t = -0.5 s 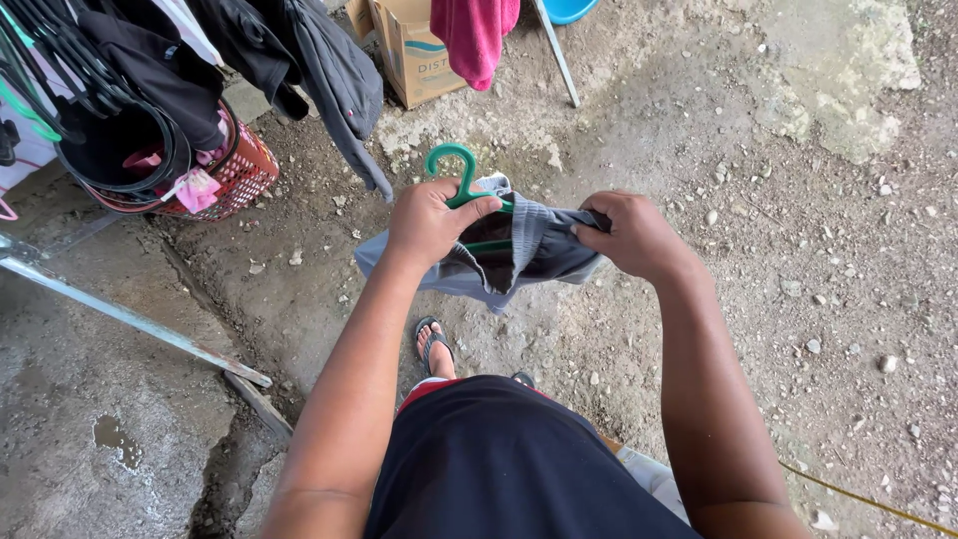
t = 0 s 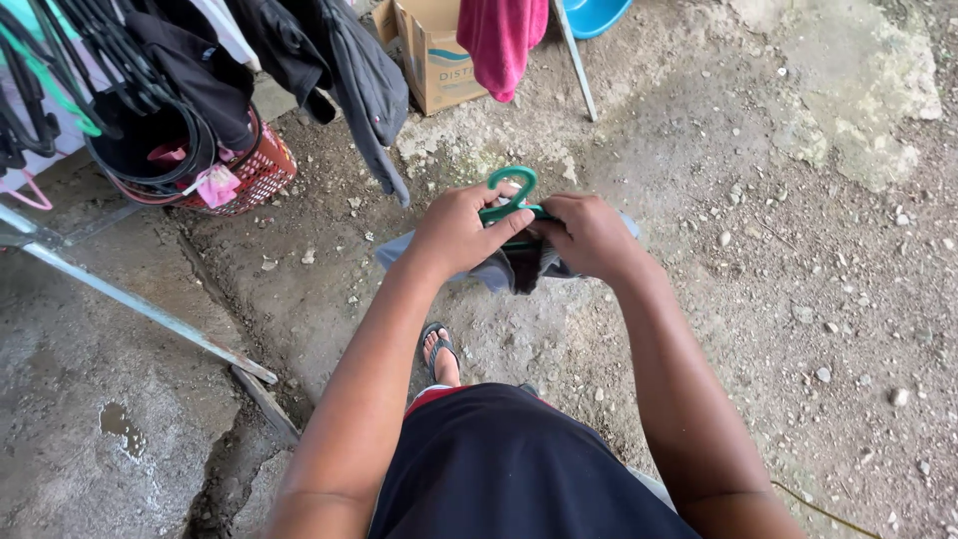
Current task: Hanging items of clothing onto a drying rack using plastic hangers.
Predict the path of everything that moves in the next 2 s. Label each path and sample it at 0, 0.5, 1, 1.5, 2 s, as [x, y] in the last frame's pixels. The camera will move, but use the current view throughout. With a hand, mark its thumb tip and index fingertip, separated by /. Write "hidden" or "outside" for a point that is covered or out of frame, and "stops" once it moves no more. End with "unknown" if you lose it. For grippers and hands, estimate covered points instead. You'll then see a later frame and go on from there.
green plastic hanger: [512, 207] [509, 183] [478, 161] [379, 158] [324, 106]
gray shirt: [512, 265] [489, 246] [462, 220] [414, 222] [366, 189]
left hand: [528, 218]/[513, 194] [427, 205]/[425, 199] [400, 177]/[393, 153] [328, 142]/[318, 129] [254, 53]/[201, 37]
right hand: [540, 230]/[547, 220] [528, 207]/[542, 197] [491, 187]/[509, 193] [396, 186]/[396, 190] [340, 122]/[344, 140]

